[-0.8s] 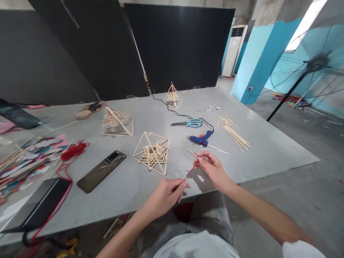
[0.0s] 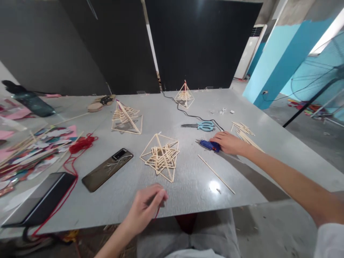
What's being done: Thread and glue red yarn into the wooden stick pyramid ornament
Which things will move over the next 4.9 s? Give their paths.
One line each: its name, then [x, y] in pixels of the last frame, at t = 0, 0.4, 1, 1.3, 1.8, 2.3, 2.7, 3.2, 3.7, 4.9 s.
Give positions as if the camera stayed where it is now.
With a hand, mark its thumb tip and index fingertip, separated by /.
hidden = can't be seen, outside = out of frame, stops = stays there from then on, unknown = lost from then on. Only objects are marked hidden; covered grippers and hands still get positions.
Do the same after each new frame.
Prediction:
short piece of red yarn: [159, 206] [149, 162] [157, 161] stops
blue hot glue gun: [211, 145] [210, 137] [184, 146] [184, 146] [185, 147] [185, 148] [184, 148] [184, 148] [185, 148] [188, 150]
left hand: [163, 190]/[165, 203] [147, 165]/[152, 164] [153, 167]/[159, 161] [153, 166]/[159, 161] [153, 165]/[160, 160] [153, 166]/[161, 159] [152, 167]/[159, 163] stops
right hand: [220, 144]/[210, 143] [209, 141]/[208, 136] [186, 151]/[187, 146] [186, 151]/[186, 145] [186, 152]/[186, 147] [186, 152]/[185, 147] [186, 152]/[185, 148] [185, 152]/[184, 148] [186, 152]/[184, 148] [190, 152]/[186, 149]

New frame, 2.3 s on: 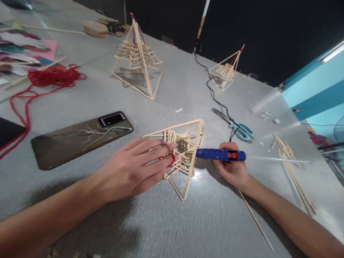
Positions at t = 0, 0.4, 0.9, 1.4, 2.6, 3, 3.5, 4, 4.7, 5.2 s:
short piece of red yarn: [173, 159] [172, 160] [171, 160] [171, 160] [172, 158] [171, 158] [171, 158] [162, 158] outside [225, 196]
blue hot glue gun: [221, 155] [220, 155] [220, 154] [220, 155] [221, 158] [222, 158] [225, 161] [252, 147] [244, 156] [244, 156]
left hand: [164, 166]/[182, 162] [161, 166]/[173, 162] [160, 164]/[172, 162] [160, 164]/[171, 162] [161, 165]/[173, 161] [160, 164]/[173, 162] [159, 164]/[174, 163] [154, 160]/[168, 160] outside [241, 219]/[215, 208]
right hand: [213, 156]/[217, 150] [213, 157]/[215, 152] [212, 157]/[216, 152] [214, 157]/[216, 153] [218, 160]/[217, 154] [218, 159]/[217, 156] [217, 154]/[220, 152] [258, 142]/[252, 139] unknown

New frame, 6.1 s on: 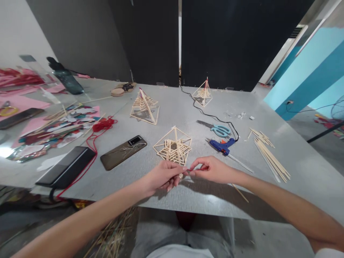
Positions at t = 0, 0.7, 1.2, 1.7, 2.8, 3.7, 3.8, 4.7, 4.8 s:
short piece of red yarn: [191, 171] [187, 173] [198, 165] [185, 145] [186, 150] stops
left hand: [191, 168]/[186, 178] [191, 174]/[183, 186] [169, 149]/[168, 156] [177, 149]/[178, 153] [177, 151]/[177, 154] [170, 153]/[177, 151] stops
right hand: [189, 175]/[190, 175] [185, 176]/[183, 176] [184, 151]/[182, 151] [178, 145]/[178, 146] [182, 152]/[181, 152] stops

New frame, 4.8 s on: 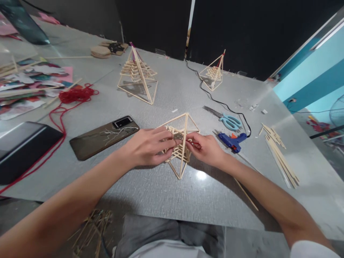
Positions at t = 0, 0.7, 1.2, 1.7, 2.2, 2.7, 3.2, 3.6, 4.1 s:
left hand: [172, 146]/[178, 145] [170, 146]/[177, 147] [170, 146]/[178, 147] [171, 145]/[176, 144] [169, 145]/[176, 142] [170, 146]/[181, 143] [169, 147]/[184, 143] stops
right hand: [185, 143]/[183, 142] [184, 142]/[182, 141] [187, 137]/[184, 132] [187, 149]/[181, 145] [186, 149]/[181, 144] [192, 145]/[186, 140] stops

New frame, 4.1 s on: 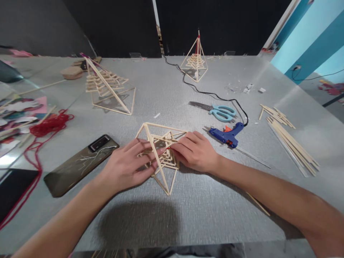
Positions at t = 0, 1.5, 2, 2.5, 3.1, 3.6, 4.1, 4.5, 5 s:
short piece of red yarn: [169, 148] [170, 148] [169, 150] [169, 150] [176, 149] [175, 148] [176, 148] [174, 148] [172, 150]
blue hot glue gun: [225, 136] [225, 136] [225, 136] [225, 136] [225, 136] [225, 135] [220, 131] [219, 125] [211, 131]
left hand: [155, 158]/[167, 151] [162, 149]/[165, 150] [164, 150]/[166, 153] [161, 158]/[166, 156] [160, 153]/[166, 150] [161, 150]/[167, 148] [162, 147]/[163, 152] [160, 157]/[169, 153] [159, 156]/[168, 152]
right hand: [172, 150]/[174, 149] [171, 151]/[172, 151] [171, 152]/[172, 151] [172, 151]/[172, 150] [196, 125]/[197, 127] [238, 130]/[230, 127] [237, 131]/[230, 127] [227, 133]/[231, 127] [218, 139]/[214, 138]

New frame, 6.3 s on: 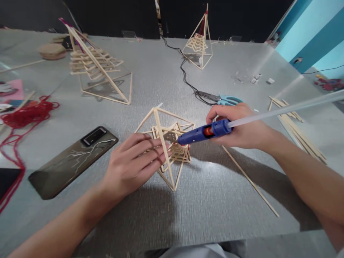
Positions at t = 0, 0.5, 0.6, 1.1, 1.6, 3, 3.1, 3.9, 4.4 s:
blue hot glue gun: [205, 133] [204, 133] [204, 133] [204, 132] [208, 134] [209, 151] [208, 151] [208, 151] [210, 149]
right hand: [209, 135]/[210, 130] [209, 136]/[210, 130] [208, 136]/[210, 130] [209, 134]/[219, 130] [208, 137]/[211, 132] [209, 148]/[206, 135] [211, 147]/[206, 135] [209, 146]/[208, 133] [211, 142]/[209, 132]

